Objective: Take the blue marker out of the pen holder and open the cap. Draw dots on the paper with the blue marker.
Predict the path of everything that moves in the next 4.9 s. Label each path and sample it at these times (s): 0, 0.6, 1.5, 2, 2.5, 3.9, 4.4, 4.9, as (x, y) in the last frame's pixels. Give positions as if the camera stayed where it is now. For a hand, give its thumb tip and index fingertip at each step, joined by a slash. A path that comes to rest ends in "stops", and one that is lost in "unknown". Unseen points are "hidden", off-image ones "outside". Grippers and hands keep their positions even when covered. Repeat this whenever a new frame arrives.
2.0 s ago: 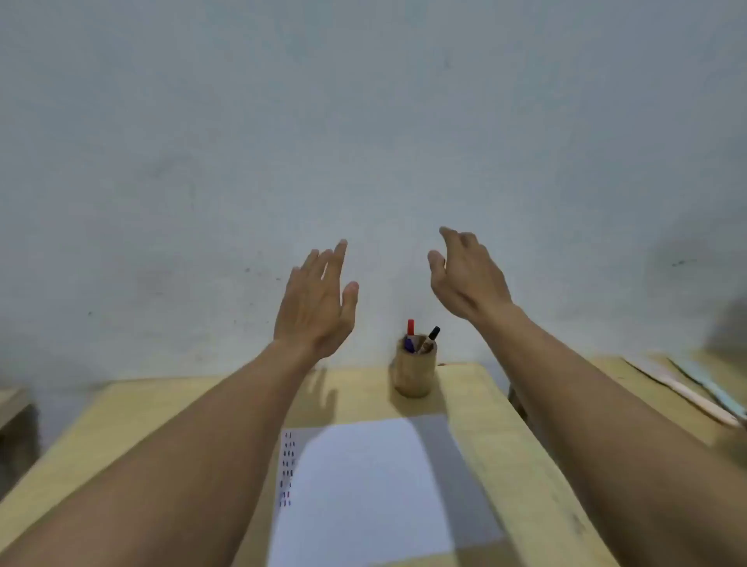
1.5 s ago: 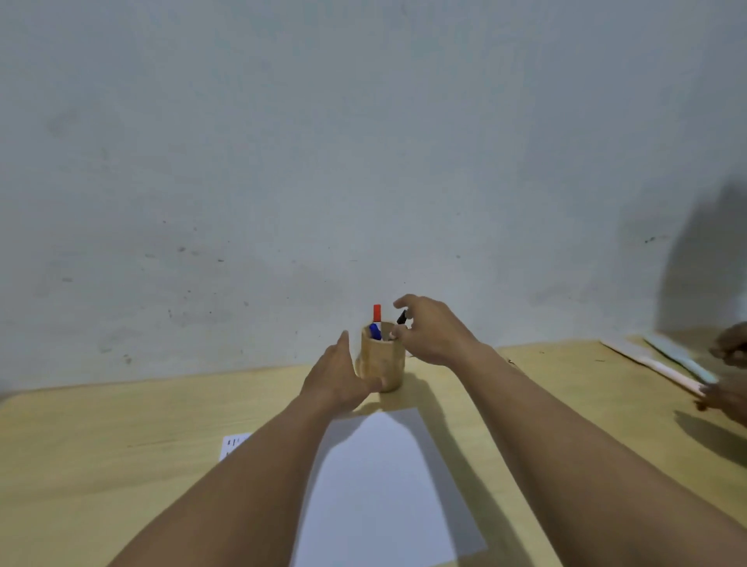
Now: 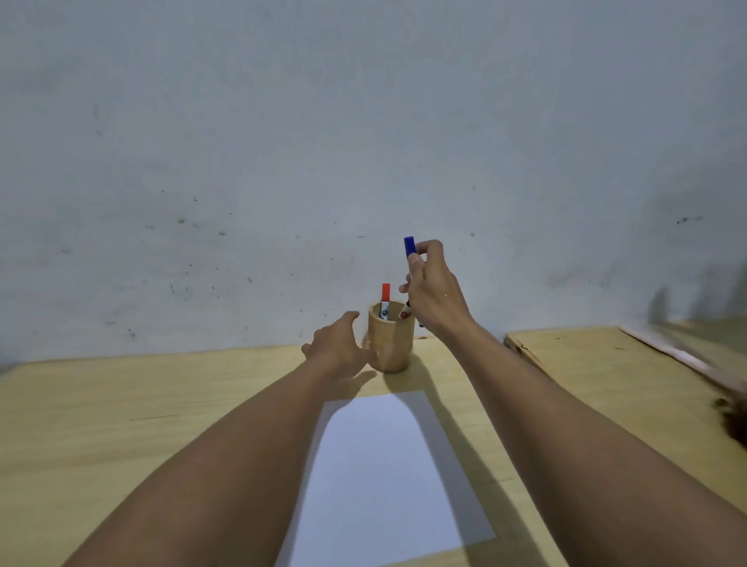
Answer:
blue marker: (416, 284) (323, 323) (313, 387) (256, 402) (263, 429) (247, 469) stops
blue marker cap: (410, 246) (297, 305) (214, 355) (188, 441) (183, 461) stops
left hand: (381, 348)/(354, 311) (303, 305)/(311, 303) (226, 358)/(223, 365) (182, 459)/(192, 437) (153, 516)/(171, 475) (178, 544)/(200, 484) stops
right hand: (416, 254)/(411, 254) (336, 325)/(317, 320) (300, 348)/(277, 357) (252, 401)/(254, 400) (237, 441)/(230, 456) (220, 487)/(233, 492) stops

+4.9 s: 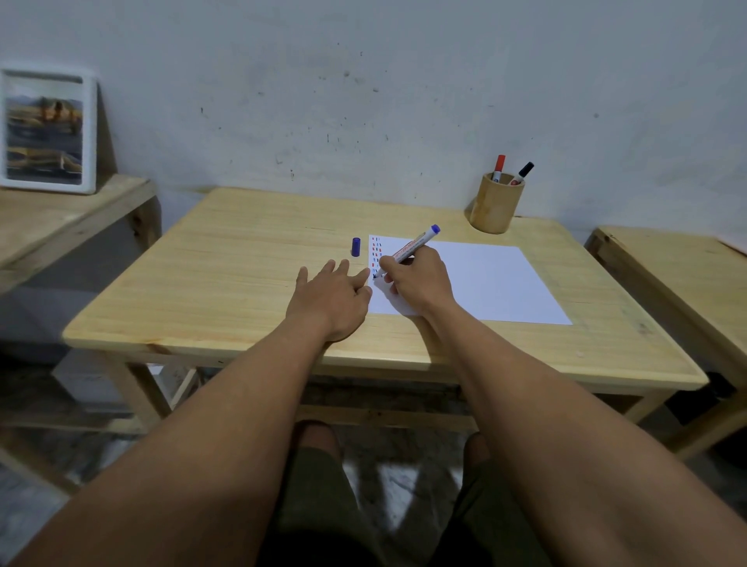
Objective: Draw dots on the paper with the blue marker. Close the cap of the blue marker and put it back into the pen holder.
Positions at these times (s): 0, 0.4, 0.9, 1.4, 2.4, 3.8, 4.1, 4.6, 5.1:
blue marker: (409, 249) (405, 250) (414, 247) (417, 242) (434, 211) (447, 188) (480, 192) (540, 160) (524, 138)
blue marker cap: (356, 247) (356, 247) (356, 247) (356, 247) (379, 197) (429, 162) (468, 156) (539, 131) (532, 112)
left hand: (361, 285)/(365, 263) (362, 284)/(365, 263) (361, 284)/(365, 264) (342, 265)/(342, 250) (370, 195)/(381, 185) (426, 158)/(430, 140) (456, 143)/(456, 134) (492, 191)/(474, 166) (507, 206)/(485, 184)
right hand: (386, 260)/(391, 268) (383, 262)/(389, 270) (390, 257)/(391, 268) (390, 252)/(391, 254) (435, 205)/(414, 204) (447, 204)/(439, 193) (472, 193)/(469, 189) (535, 161)/(534, 154) (525, 134)/(525, 126)

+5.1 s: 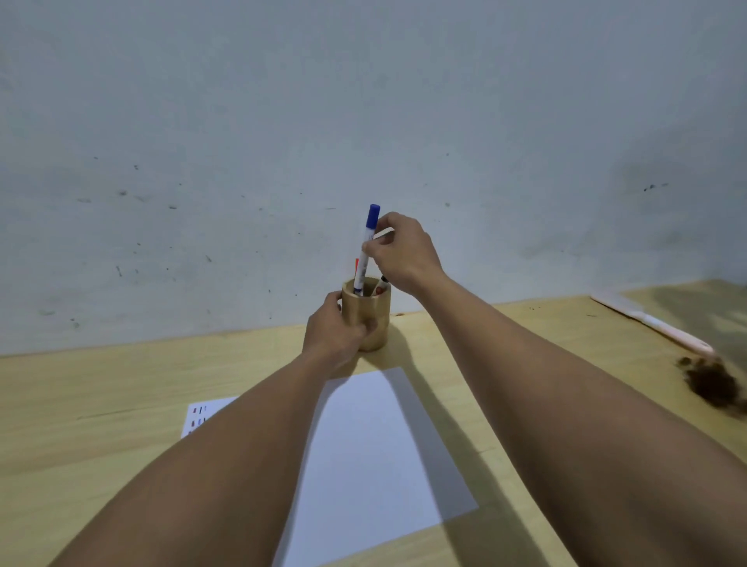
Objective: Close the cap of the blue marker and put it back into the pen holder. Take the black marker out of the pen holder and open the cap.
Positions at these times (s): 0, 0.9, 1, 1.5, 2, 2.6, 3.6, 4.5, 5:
blue marker: (365, 251) (353, 290) stops
blue marker cap: (372, 216) (348, 277) stops
black marker: (381, 286) (381, 286) (381, 286) (377, 280) (371, 242) (263, 302) (264, 295) (247, 331) (267, 337)
black marker cap: (385, 278) (386, 264) (387, 262) (387, 255) (388, 200) (265, 244) hidden (164, 363) (193, 357)
left hand: (375, 321)/(348, 293) (376, 316)/(352, 293) (377, 316)/(350, 294) (378, 315)/(350, 291) (346, 304)/(319, 279) (269, 312)/(271, 297) (207, 304)/(207, 307) (167, 357)/(175, 369) (199, 347)/(203, 360)
right hand: (371, 240)/(370, 231) (393, 267)/(386, 269) (395, 267)/(394, 253) (385, 264)/(386, 266) (384, 208)/(381, 209) (266, 263)/(267, 277) (203, 288)/(212, 302) (197, 340)/(195, 349) (227, 330)/(226, 342)

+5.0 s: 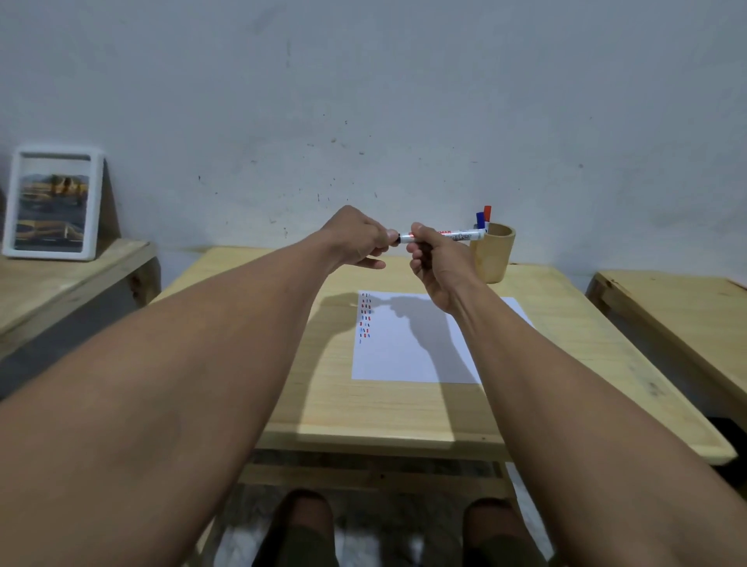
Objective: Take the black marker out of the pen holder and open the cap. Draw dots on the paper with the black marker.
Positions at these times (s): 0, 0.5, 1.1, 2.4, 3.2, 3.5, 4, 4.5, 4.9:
black marker: (438, 236) (436, 235) (428, 262) (395, 303) (392, 304) (399, 302) (401, 294) (414, 275) (421, 263)
black marker cap: (393, 240) (368, 242) (347, 298) (344, 308) (344, 308) (344, 308) (344, 308) (348, 299) (351, 262)
left hand: (394, 237)/(394, 246) (369, 234)/(372, 253) (346, 297)/(345, 292) (342, 331)/(353, 318) (342, 331)/(353, 317) (342, 331)/(353, 318) (335, 331)/(343, 324) (346, 303)/(349, 292) (352, 258)/(356, 252)
right hand: (410, 229)/(411, 236) (409, 231)/(408, 238) (403, 265)/(399, 268) (371, 319)/(383, 331) (368, 322)/(379, 334) (373, 315)/(380, 333) (372, 306)/(377, 315) (387, 277)/(386, 289) (409, 263)/(409, 267)

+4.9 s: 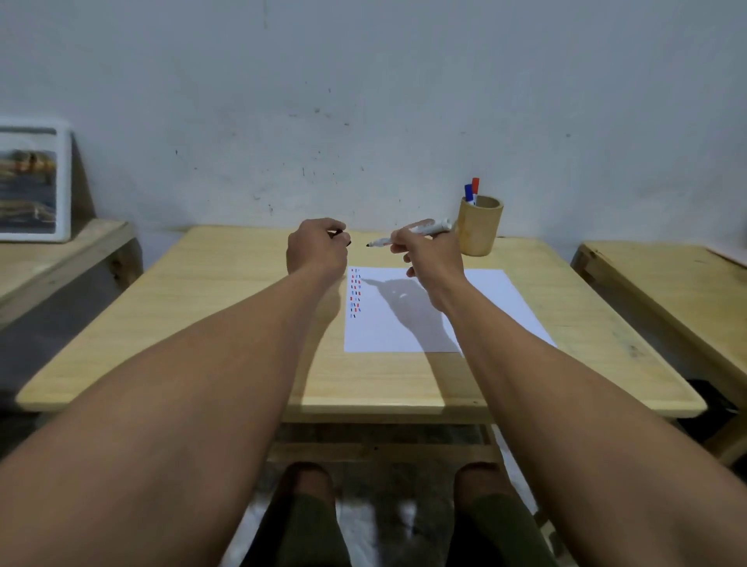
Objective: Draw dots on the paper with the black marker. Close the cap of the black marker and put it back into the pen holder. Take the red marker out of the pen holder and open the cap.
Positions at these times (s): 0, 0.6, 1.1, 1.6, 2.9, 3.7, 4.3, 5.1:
black marker: (410, 235) (421, 210) (416, 205) (407, 215) (487, 197) (494, 175) (478, 197) (478, 197)
black marker cap: (340, 236) (372, 206) (372, 194) (381, 189) (489, 156) (505, 140) (481, 177) (481, 177)
red marker cap: (475, 185) (475, 185) (475, 185) (475, 185) (475, 185) (475, 185) (475, 185) (489, 170)
left hand: (340, 233)/(344, 226) (365, 198)/(373, 195) (366, 186)/(376, 185) (377, 179)/(387, 175) (454, 168)/(452, 158) (490, 224)/(467, 207) (487, 225)/(467, 207) (485, 228)/(464, 206)
right hand: (398, 236)/(399, 239) (419, 207)/(415, 210) (417, 206)/(421, 208) (411, 219)/(412, 228) (481, 200)/(483, 202) (495, 171)/(495, 163) (491, 203)/(488, 208) (490, 174)/(487, 177)

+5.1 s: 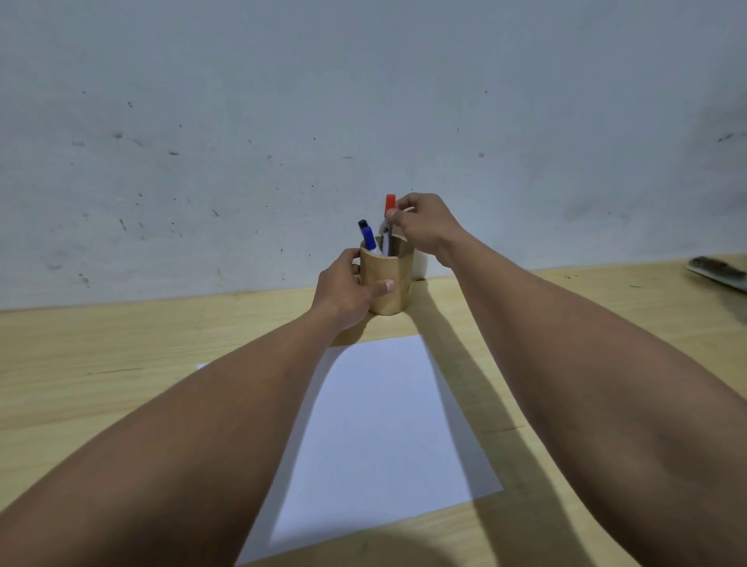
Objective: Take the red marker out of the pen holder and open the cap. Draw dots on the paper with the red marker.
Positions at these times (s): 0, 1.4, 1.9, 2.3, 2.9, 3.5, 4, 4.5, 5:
red marker: (388, 233) (254, 227) (210, 239) (206, 218) (254, 241) (235, 265) (242, 274) (246, 326) (226, 357)
red marker cap: (391, 203) (255, 155) (151, 197) (145, 214) (171, 249) (150, 277) (134, 291) (144, 412) (140, 429)
left hand: (393, 281)/(366, 251) (264, 257)/(257, 242) (147, 182)/(160, 183) (131, 200)/(151, 205) (165, 237)/(181, 257) (138, 242)/(153, 290) (124, 262)/(152, 296) (139, 414)/(133, 408) (127, 441)/(125, 386)
right hand: (392, 209)/(390, 212) (267, 209)/(259, 220) (203, 218)/(206, 233) (211, 170)/(207, 208) (201, 236)/(196, 241) (185, 262)/(175, 268) (196, 268)/(189, 271) (199, 335)/(196, 331) (177, 375)/(175, 370)

